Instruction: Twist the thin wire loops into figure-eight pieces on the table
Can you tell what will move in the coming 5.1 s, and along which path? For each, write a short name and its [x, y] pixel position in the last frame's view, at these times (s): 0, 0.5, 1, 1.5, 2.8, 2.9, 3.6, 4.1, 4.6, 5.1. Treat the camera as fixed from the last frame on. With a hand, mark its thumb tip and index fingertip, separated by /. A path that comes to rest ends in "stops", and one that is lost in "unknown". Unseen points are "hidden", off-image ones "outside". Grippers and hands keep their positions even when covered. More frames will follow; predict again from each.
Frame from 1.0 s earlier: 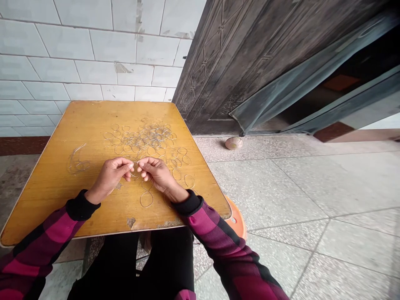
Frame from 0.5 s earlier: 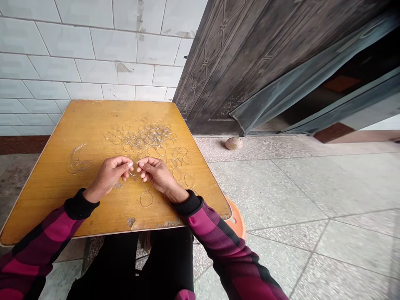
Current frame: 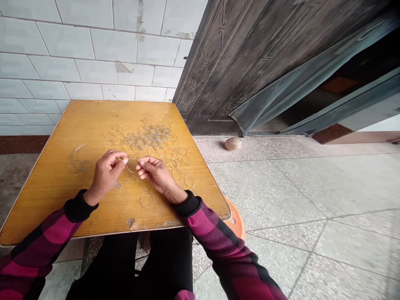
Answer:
thin wire loop: [132, 166] [132, 166] [127, 176] [137, 177] [127, 169] [128, 169] [133, 167] [135, 169] stops
left hand: [127, 161]/[128, 159] [133, 162]/[132, 167] [134, 165]/[133, 167] [134, 167]/[132, 166] [125, 157]/[123, 162] [126, 159]/[124, 163] [129, 167]/[133, 171] [131, 171]/[139, 170] [129, 172]/[134, 175] [128, 170]/[130, 176]
right hand: [140, 161]/[139, 163] [134, 166]/[134, 166] [134, 172]/[129, 162] [137, 175]/[128, 171] [141, 172]/[134, 173] [144, 165]/[138, 165] [139, 170]/[133, 160] [141, 175]/[134, 173] [137, 174]/[134, 175] [136, 170]/[136, 174]

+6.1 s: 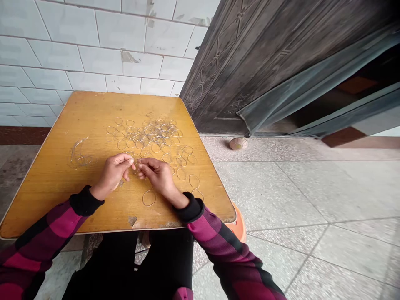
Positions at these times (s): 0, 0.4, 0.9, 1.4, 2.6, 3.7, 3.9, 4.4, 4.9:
thin wire loop: [136, 163] [137, 163] [143, 160] [141, 166] [131, 163] [133, 166] [135, 168] [138, 173] [140, 176]
left hand: [135, 160]/[133, 165] [136, 160]/[135, 164] [130, 164]/[136, 159] [136, 167]/[133, 176] [130, 157]/[129, 163] [133, 162]/[131, 169] [135, 166]/[134, 172] [138, 172]/[137, 178] [141, 175]/[137, 181]
right hand: [138, 165]/[135, 166] [140, 162]/[137, 161] [149, 158]/[145, 158] [148, 162]/[140, 158] [137, 167]/[133, 165] [139, 162]/[138, 156] [144, 157]/[140, 160] [142, 158]/[141, 164] [139, 165]/[137, 167]

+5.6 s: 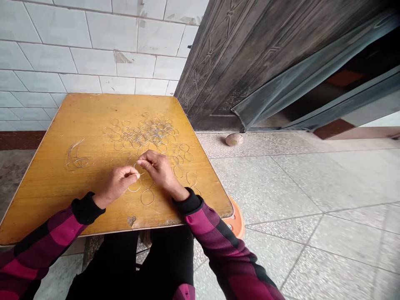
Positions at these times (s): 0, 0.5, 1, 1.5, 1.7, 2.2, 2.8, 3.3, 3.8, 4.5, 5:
thin wire loop: [138, 176] [129, 163] [132, 164] [133, 163] [129, 159] [124, 158] [126, 155] [122, 155] [120, 155] [130, 163] [133, 169]
figure-eight wire piece: [177, 167] [177, 167] [177, 167] [177, 167] [177, 167] [177, 167] [180, 156] hidden hidden hidden hidden
pile of figure-eight wires: [148, 133] [148, 133] [148, 133] [148, 133] [148, 133] [148, 133] [148, 133] [148, 133] [148, 126] [143, 131] [140, 131]
left hand: [138, 175]/[136, 181] [127, 158]/[124, 164] [129, 160]/[130, 161] [129, 160]/[130, 162] [125, 156]/[125, 158] [125, 156]/[124, 156] [124, 155]/[124, 157] [119, 152]/[119, 155] [118, 151]/[118, 153] [128, 161]/[128, 164] [133, 166]/[132, 171]
right hand: [137, 160]/[140, 166] [132, 166]/[134, 166] [134, 163]/[137, 167] [136, 161]/[138, 165] [140, 156]/[141, 159] [206, 136]/[195, 127] [150, 169]/[161, 144] [141, 199]/[130, 174] [125, 150]/[117, 142] [162, 162]/[172, 140] [142, 138]/[147, 129]

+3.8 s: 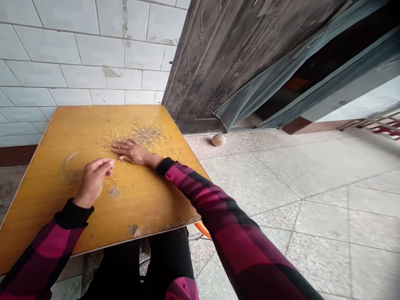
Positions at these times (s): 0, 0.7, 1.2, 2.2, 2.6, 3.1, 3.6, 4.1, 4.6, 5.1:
thin wire loop: [117, 165] [127, 172] [130, 178] [115, 166] [115, 166] [115, 166] [115, 166] hidden hidden hidden
thin wire strand: [68, 160] [68, 160] [68, 160] [68, 160] [68, 160] [68, 166] [66, 165] [64, 164] [124, 165] [125, 169]
pile of figure-eight wires: [141, 136] [137, 141] stops
left hand: [115, 162]/[115, 164] [125, 171]/[125, 174] [130, 175]/[129, 180] [97, 156]/[98, 156] [69, 183]/[68, 186] [63, 180]/[63, 184] unknown
right hand: [120, 160]/[112, 153] [157, 169]/[164, 147] [136, 147]/[140, 138] [149, 161]/[147, 157] [151, 161]/[149, 159] [151, 162]/[148, 161] [152, 162]/[149, 162] [117, 180]/[113, 179] [135, 171]/[131, 168] [138, 168]/[136, 170]

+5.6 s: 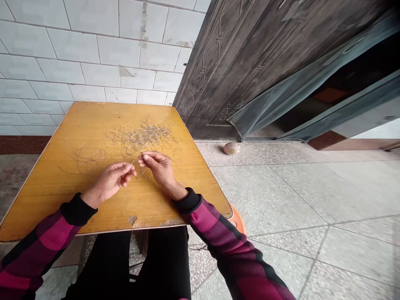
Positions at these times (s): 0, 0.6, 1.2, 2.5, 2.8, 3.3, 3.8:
thin wire strand: [137, 164] [132, 166] [131, 165] [135, 172] [129, 168] [132, 177] [132, 167]
left hand: [133, 167]/[133, 170] [129, 165]/[129, 163] [129, 164]/[131, 164] [131, 165]/[130, 165] [129, 164]/[128, 163] [125, 163]/[121, 162] [130, 164]/[128, 168]
right hand: [144, 156]/[142, 154] [136, 163]/[135, 164] [133, 167]/[133, 167] [135, 174]/[125, 169] [134, 177]/[123, 172] [132, 181]/[125, 181] [142, 161]/[136, 163]

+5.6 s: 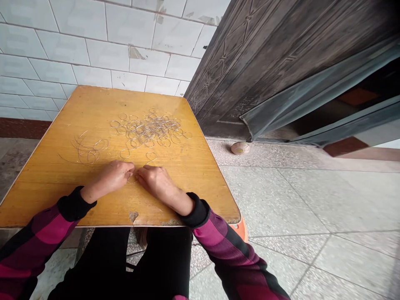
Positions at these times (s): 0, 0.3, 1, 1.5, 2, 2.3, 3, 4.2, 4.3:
thin wire strand: [135, 171] [138, 177] [143, 168] [139, 163] [137, 164] [137, 163] [137, 165] [135, 165] [139, 162]
left hand: [128, 172]/[129, 179] [134, 179]/[133, 187] [142, 176]/[142, 183] [133, 157]/[135, 161] [136, 160]/[135, 162] [136, 161]/[135, 164] [138, 165]/[135, 166] [136, 162]/[136, 165] [137, 164]/[136, 168]
right hand: [140, 174]/[140, 176] [136, 166]/[136, 163] [142, 158]/[139, 156] [142, 160]/[142, 162] [140, 160]/[140, 162] [139, 161]/[139, 163] [138, 163]/[139, 163] [136, 166]/[138, 163] [139, 160]/[140, 159]

